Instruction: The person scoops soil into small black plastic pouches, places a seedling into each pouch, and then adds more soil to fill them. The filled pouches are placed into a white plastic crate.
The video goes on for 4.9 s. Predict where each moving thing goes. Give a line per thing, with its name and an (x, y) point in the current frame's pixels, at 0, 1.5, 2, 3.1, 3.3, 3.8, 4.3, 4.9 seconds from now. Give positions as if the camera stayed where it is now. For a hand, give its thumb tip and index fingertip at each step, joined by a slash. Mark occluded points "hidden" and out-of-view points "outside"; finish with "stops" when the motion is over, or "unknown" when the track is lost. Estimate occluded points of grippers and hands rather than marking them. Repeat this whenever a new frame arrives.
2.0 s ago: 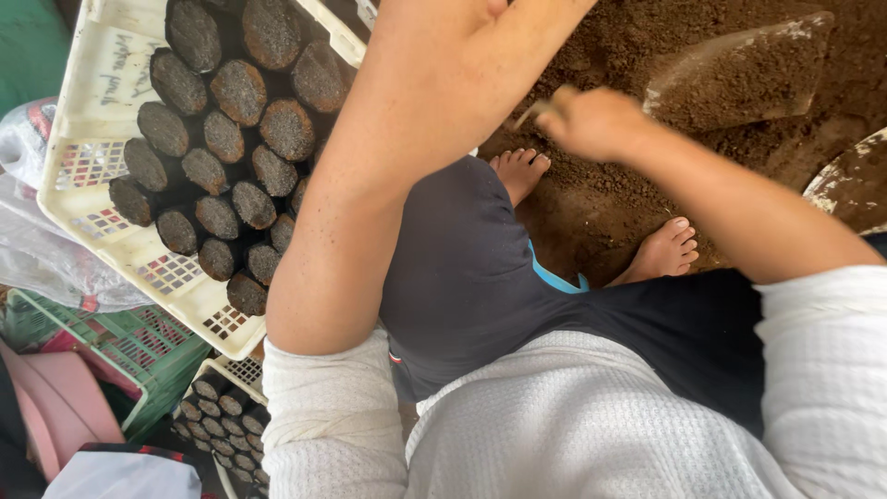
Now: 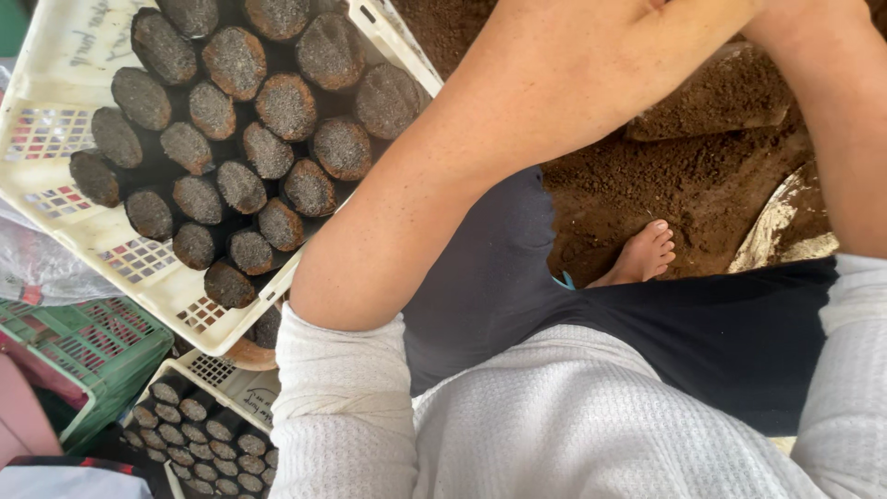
soil-covered brick: (710, 94) (710, 94) (710, 94) (710, 94) (710, 94) (701, 68) (662, 83) (657, 79)
right hand: (704, 24)/(734, 18) outside outside outside outside (691, 122)/(715, 15) (643, 134)/(687, 33) outside

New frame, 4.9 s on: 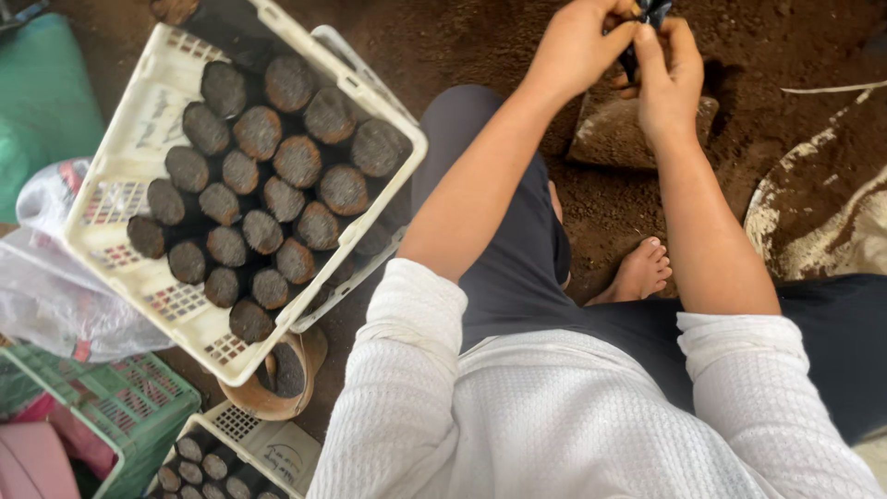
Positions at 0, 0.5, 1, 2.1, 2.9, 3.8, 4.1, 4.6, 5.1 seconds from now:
black plastic pouch: (643, 25) (666, 25) (639, 40) (501, 70) (501, 77) (539, 86) (540, 79) (535, 63) (536, 74)
blue plastic stool: hidden hidden (578, 313) (605, 296) (587, 293) stops
left hand: (632, 27)/(629, 13) (635, 19)/(625, 5) (617, 1)/outside (477, 57)/(458, 35) (496, 88)/(460, 69) (526, 89)/(504, 91) (528, 87)/(503, 91) (535, 85)/(492, 79) (527, 86)/(506, 93)
right hand: (650, 36)/(649, 36) (680, 33)/(716, 2) (573, 302)/(573, 303) (560, 313)/(549, 305) (539, 77)/(535, 77) (554, 73)/(579, 95) (556, 69)/(577, 91) (553, 78)/(572, 66) (548, 68)/(575, 74)

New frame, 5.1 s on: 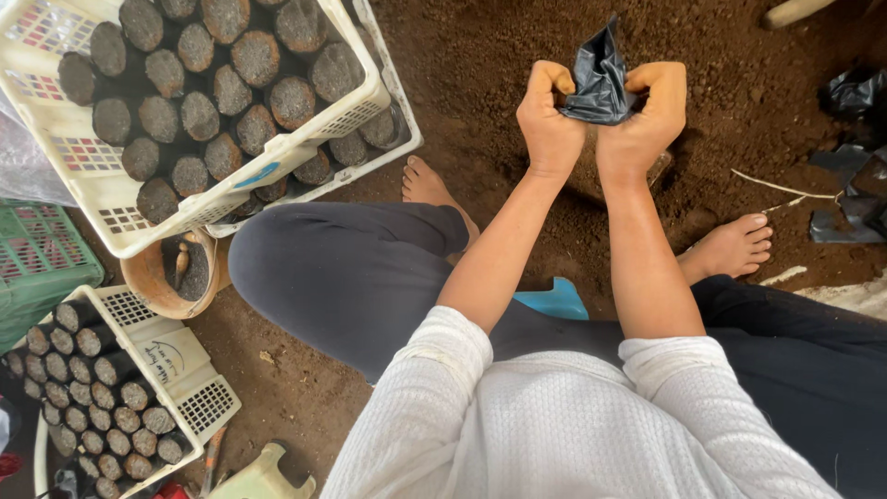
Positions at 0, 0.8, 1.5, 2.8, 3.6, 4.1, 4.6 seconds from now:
black plastic pouch: (599, 80) (569, 121) (600, 127) (636, 45) (593, 117) (583, 103) (607, 100)
left hand: (582, 89)/(563, 87) (542, 116)/(546, 91) (575, 103)/(599, 98) (612, 50)/(627, 19) (564, 114)/(590, 89) (553, 91)/(560, 82) (537, 66)/(592, 60)
right hand: (612, 79)/(636, 96) (730, 104)/(725, 117) (752, 97)/(720, 103) (656, 39)/(648, 30) (640, 80)/(633, 69) (571, 125)/(596, 135) (602, 102)/(602, 96)

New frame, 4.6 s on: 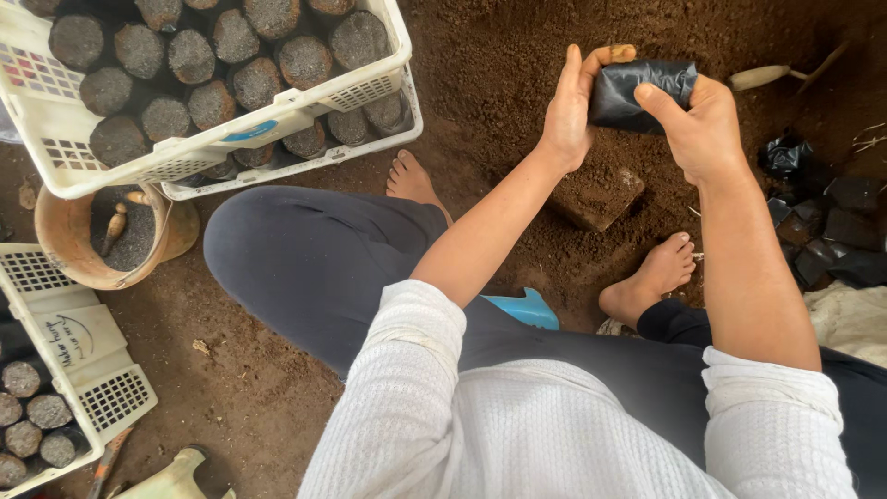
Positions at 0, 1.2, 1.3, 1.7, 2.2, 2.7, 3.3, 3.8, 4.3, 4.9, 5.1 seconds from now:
black plastic pouch: (642, 96) (686, 71) (698, 69) (690, 81) (689, 89) (706, 79) (692, 90) (718, 155) (605, 169) (615, 162) (615, 162)
left hand: (575, 52)/(628, 55) (612, 44)/(677, 39) (621, 46)/(689, 49) (638, 49)/(706, 64) (641, 51)/(710, 77) (654, 86)/(672, 39) (629, 71)/(669, 65) (607, 221)/(635, 208) (597, 77)/(601, 76) (662, 48)/(634, 37) (668, 65)/(659, 38)
right hand: (641, 95)/(640, 90) (696, 76)/(705, 60) (693, 91)/(711, 51) (708, 54)/(718, 42) (723, 76)/(732, 57) (742, 47)/(732, 53) (718, 63)/(712, 68) (742, 137)/(765, 167) (591, 194)/(612, 188) (705, 58)/(679, 47) (736, 73)/(701, 61)

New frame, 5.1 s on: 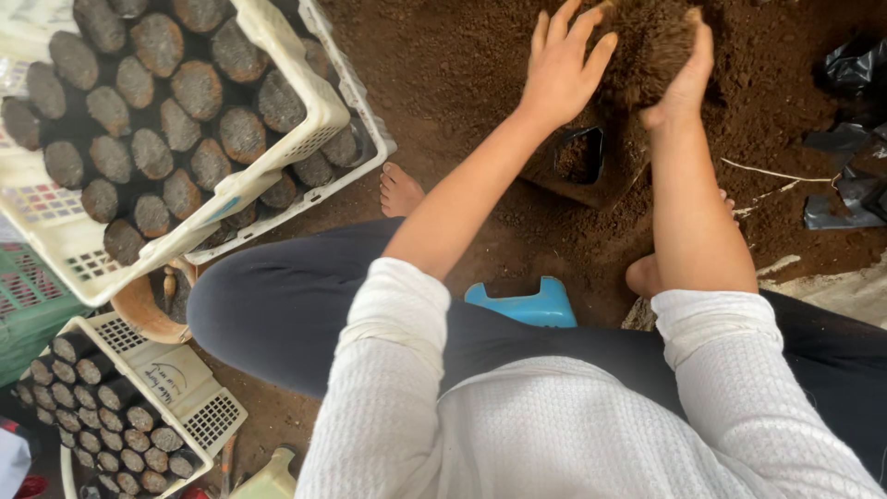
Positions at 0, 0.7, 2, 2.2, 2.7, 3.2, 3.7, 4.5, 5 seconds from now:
black plastic pouch: (577, 155) (563, 148) (571, 160) (569, 158) (567, 150) (571, 152) (553, 155) (568, 152) (559, 151)
left hand: (611, 43)/(598, 13) (554, 131)/(570, 130) (548, 148)/(557, 133) (547, 146)/(553, 129) (547, 142)/(557, 116) (549, 140)/(559, 119) (547, 142)/(560, 104) (556, 162)/(546, 182) (546, 170)/(541, 188)
right hand: (697, 28)/(661, 18) (713, 66)/(664, 53) (636, 80)/(602, 73) (627, 82)/(599, 95) (599, 156)/(593, 130) (589, 192)/(597, 158) (568, 195)/(588, 172) (584, 191)/(569, 159) (565, 198)/(564, 182)

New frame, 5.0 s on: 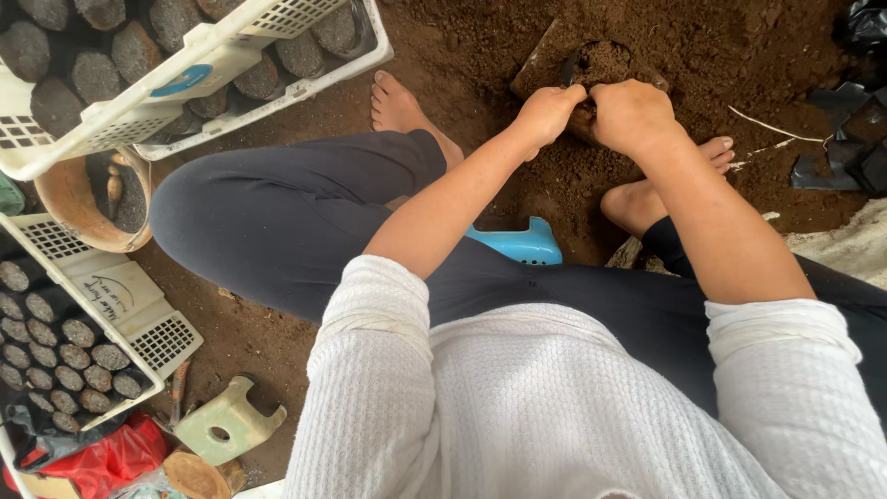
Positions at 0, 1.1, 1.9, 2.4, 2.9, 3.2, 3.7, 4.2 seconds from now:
left hand: (580, 95)/(569, 117) (581, 74)/(570, 84) (613, 25)/(604, 22) outside (586, 89)/(558, 93) (584, 86)/(560, 90) (600, 70)/(593, 41) (581, 61)/(562, 49)
right hand: (600, 127)/(601, 108) outside/(667, 1) outside/(733, 3) outside/(683, 8) (620, 69)/(622, 80) (595, 94)/(601, 70) (637, 45)/(636, 37) (635, 43)/(635, 33)

